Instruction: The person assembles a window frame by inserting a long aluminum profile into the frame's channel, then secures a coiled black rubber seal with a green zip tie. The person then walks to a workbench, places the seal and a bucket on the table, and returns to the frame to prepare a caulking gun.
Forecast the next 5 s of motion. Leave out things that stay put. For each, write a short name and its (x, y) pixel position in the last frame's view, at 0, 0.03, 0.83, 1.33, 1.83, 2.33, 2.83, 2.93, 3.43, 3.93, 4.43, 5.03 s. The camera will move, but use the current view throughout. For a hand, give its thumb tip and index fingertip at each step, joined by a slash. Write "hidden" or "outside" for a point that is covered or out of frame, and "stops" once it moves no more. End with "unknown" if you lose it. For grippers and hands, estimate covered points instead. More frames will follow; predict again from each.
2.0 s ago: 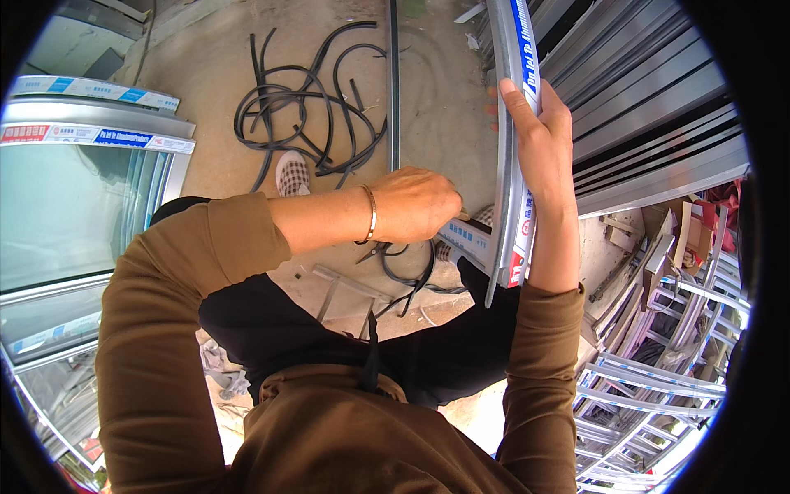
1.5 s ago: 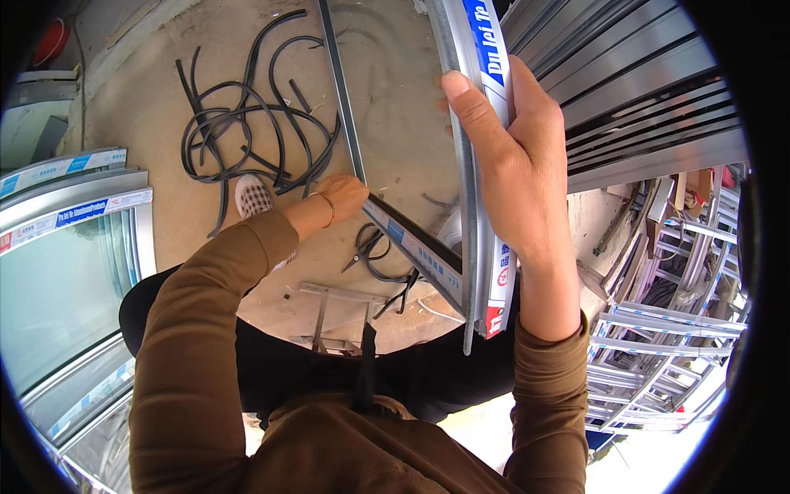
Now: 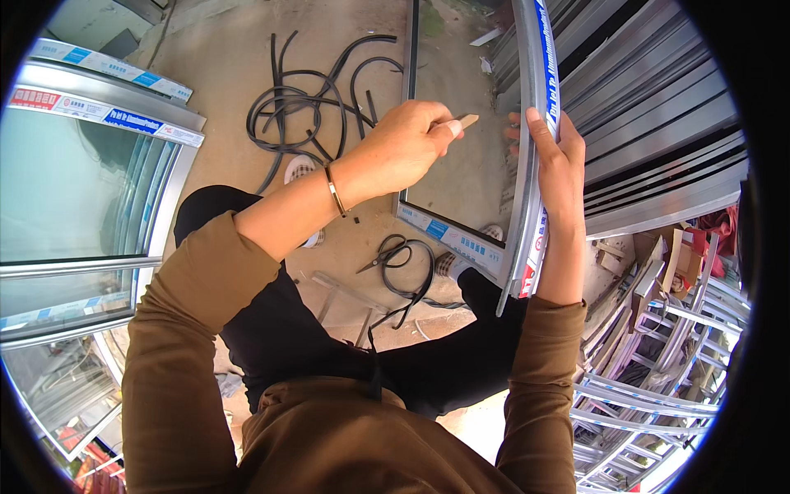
aluminum-framed glass window sash: (472, 123) (468, 124) (474, 124) (484, 125) (486, 123) (479, 103) (472, 38) (472, 36) (480, 26) (459, 56) (451, 97) (455, 91)
small wooden wedge tool: (467, 121) (475, 124) hidden hidden hidden (486, 233) (549, 119) (565, 123) (567, 179) (519, 134) (467, 165) (406, 202)
left hand: (458, 133)/(453, 147) (463, 130)/(458, 144) (384, 199)/(385, 197) (396, 195)/(395, 194) (398, 196)/(396, 199) (480, 228)/(464, 225) (542, 113)/(522, 142) (548, 126)/(529, 149) (566, 146)/(562, 94) (490, 86)/(491, 26) (440, 77)/(465, 24) (440, 75)/(464, 26)
right hand: (530, 108)/(526, 113) (531, 108)/(526, 112) (533, 108)/(527, 121) (530, 111)/(530, 131) (529, 112)/(529, 132) (526, 109)/(525, 123) (567, 110)/(546, 92) (564, 118)/(535, 107) (590, 139)/(568, 156) (517, 125)/(492, 152) (409, 198)/(416, 200) (416, 216)/(436, 220)

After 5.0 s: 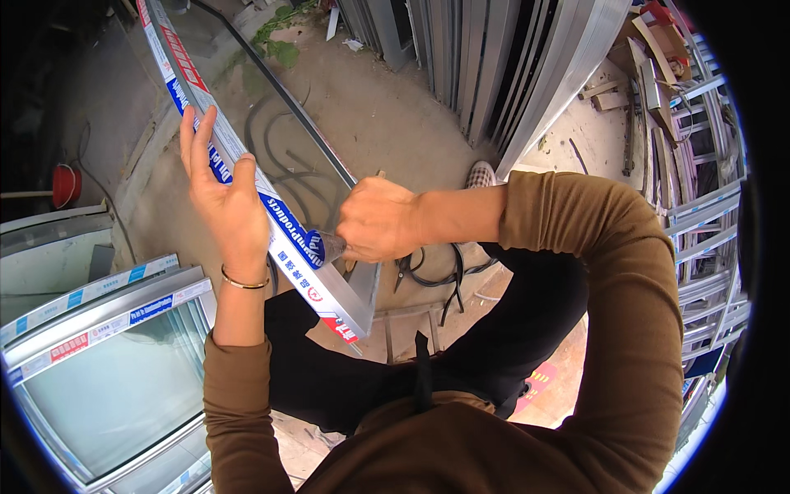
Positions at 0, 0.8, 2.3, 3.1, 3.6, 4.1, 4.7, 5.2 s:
aluminum-framed glass window sash: (265, 154) (255, 136) (300, 88) (276, 87) (270, 82) (273, 83) (255, 81) (246, 96)
left hand: (244, 158)/(219, 109) (238, 117)/(212, 92) (245, 146)/(275, 141) (221, 113)/(249, 117) (217, 108)/(236, 108) (221, 108)/(227, 101) (259, 122)/(209, 94) (244, 137)/(194, 105)
right hand: (349, 248)/(371, 235) (379, 229)/(378, 219) (304, 209)/(311, 180) (303, 214)/(309, 181) (305, 215)/(317, 182) (303, 218)/(322, 180) (314, 177)/(332, 156) (310, 179)/(321, 181)

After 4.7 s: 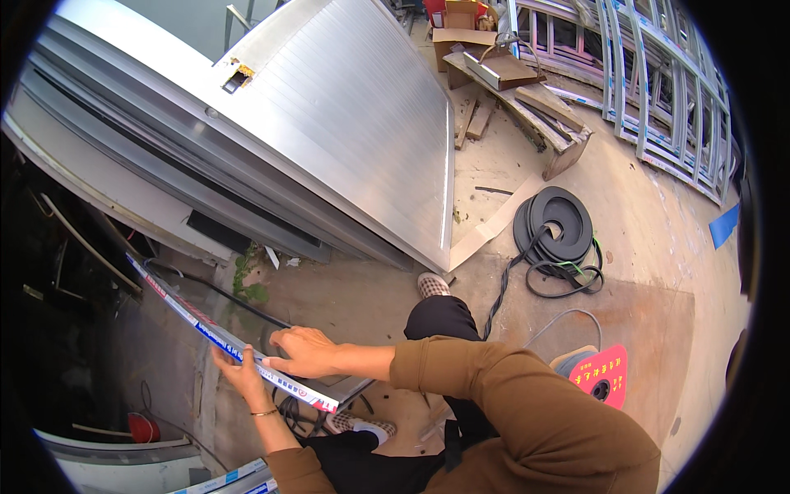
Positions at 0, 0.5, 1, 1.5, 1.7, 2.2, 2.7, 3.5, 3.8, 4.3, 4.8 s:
aluminum-framed glass window sash: (235, 327) (238, 335) (232, 340) (234, 341) (243, 329) (250, 316) (251, 320) (212, 358) (148, 361) (168, 257) (237, 237)
left hand: (247, 347)/(217, 343) (245, 358)/(213, 351) (242, 363)/(211, 358) (228, 358)/(216, 349) (238, 356)/(220, 335) (243, 315)/(246, 310) (238, 325)/(238, 320) (145, 411)/(126, 391) (109, 434)/(93, 409) (62, 357)/(76, 351) (38, 304)/(62, 298)
right hand: (267, 361)/(280, 348) (268, 362)/(287, 362) (283, 377)/(293, 369) (380, 382)/(360, 370) (374, 393)/(360, 367) (362, 374)/(364, 360) (368, 386)/(377, 376) (340, 427)/(379, 371) unknown

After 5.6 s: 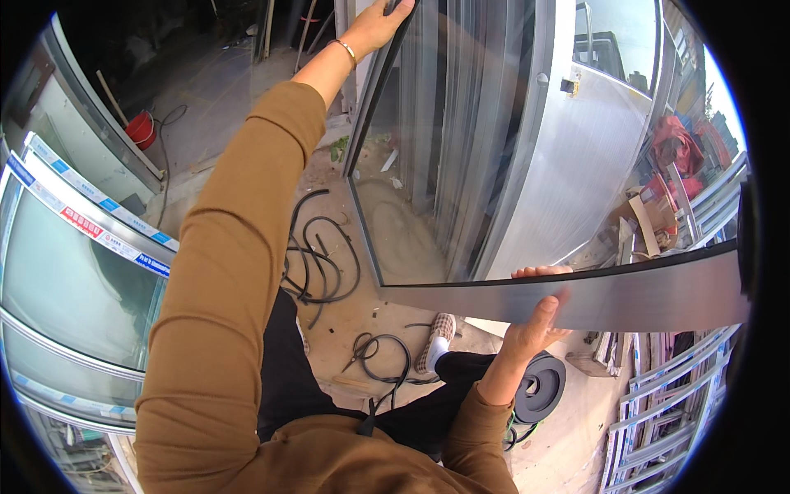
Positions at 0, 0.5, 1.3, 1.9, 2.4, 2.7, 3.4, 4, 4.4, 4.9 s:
aluminum-framed glass window sash: (506, 148) (448, 109) (438, 104) stops
left hand: (410, 2)/(392, 16) (306, 144)/(314, 150) (294, 166)/(299, 162) (289, 177)/(292, 173) (289, 177)/(294, 171) (289, 174)/(294, 168) (275, 167)/(286, 169) (274, 170)/(283, 168) (275, 175)/(282, 173) (266, 185)/(273, 185)
right hand: (551, 300)/(543, 272) (535, 148)/(523, 152) (535, 271)/(524, 265) (542, 288)/(529, 290) (531, 281)/(515, 283) (530, 281)/(514, 284) (531, 279)/(514, 285) (550, 282)/(534, 282) (537, 368)/(525, 363) (429, 441)/(418, 442)

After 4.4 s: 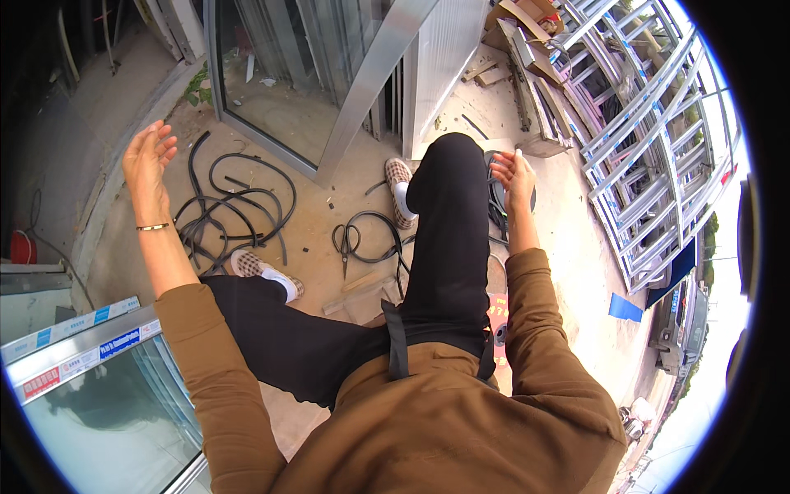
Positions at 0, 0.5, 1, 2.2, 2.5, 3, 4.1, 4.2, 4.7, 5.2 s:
coil of black rubber seal: (496, 198) (496, 198) (496, 198) (504, 188) (505, 186) (512, 186) (514, 187) (513, 187) (511, 188) (505, 186)
left hand: (154, 127)/(160, 123) (150, 156)/(157, 153) (133, 182)/(138, 180) (156, 178)/(160, 178) (159, 164)/(163, 165) (171, 145)/(174, 146) (181, 138)/(185, 138) (182, 138)/(185, 139) (180, 135)/(184, 136) (123, 251)/(125, 239)
right hand: (519, 151)/(503, 154) (464, 281)/(455, 290) (407, 276)/(410, 278) (390, 275)/(390, 267) (425, 237)/(428, 239) (662, 131)/(665, 127) (667, 207)/(674, 207) (653, 207)/(659, 206) (645, 168)/(649, 163) (542, 289)/(539, 290)

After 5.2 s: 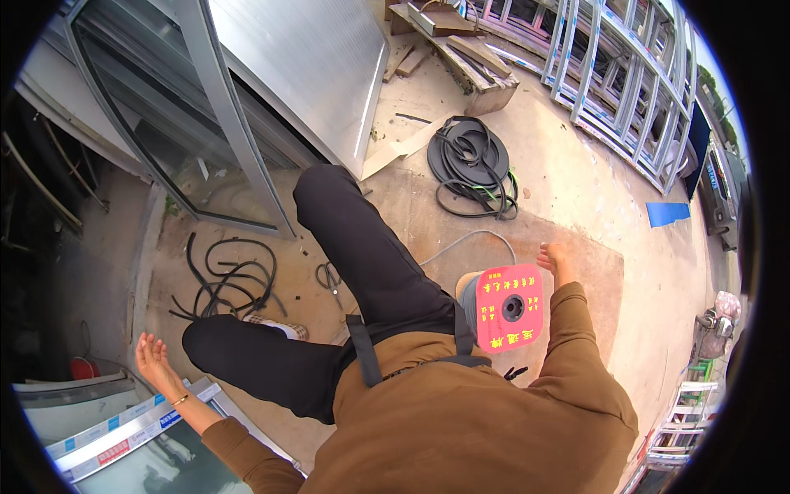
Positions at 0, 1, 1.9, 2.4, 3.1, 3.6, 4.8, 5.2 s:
coil of black rubber seal: (469, 158) (469, 158) (469, 158) (469, 158) (470, 158) (475, 153) (470, 164) (469, 186)
green plastic tie: (485, 193) (485, 193) (485, 193) (485, 193) (548, 196) (549, 207) (483, 230) (465, 192)
left hand: (142, 339)/(144, 332) (243, 347)/(248, 345) (260, 265)/(265, 266) (393, 116)/(394, 119) (448, 189)/(446, 183) (466, 152)/(467, 141) (477, 178)/(461, 169) (473, 174)/(466, 186)
right hand: (543, 242)/(542, 244) (494, 279)/(497, 288) (493, 275)/(499, 292) (485, 202)/(485, 205) (570, 199)/(565, 199) (523, 215)/(525, 213) (470, 209)/(470, 204) (479, 210)/(477, 205)

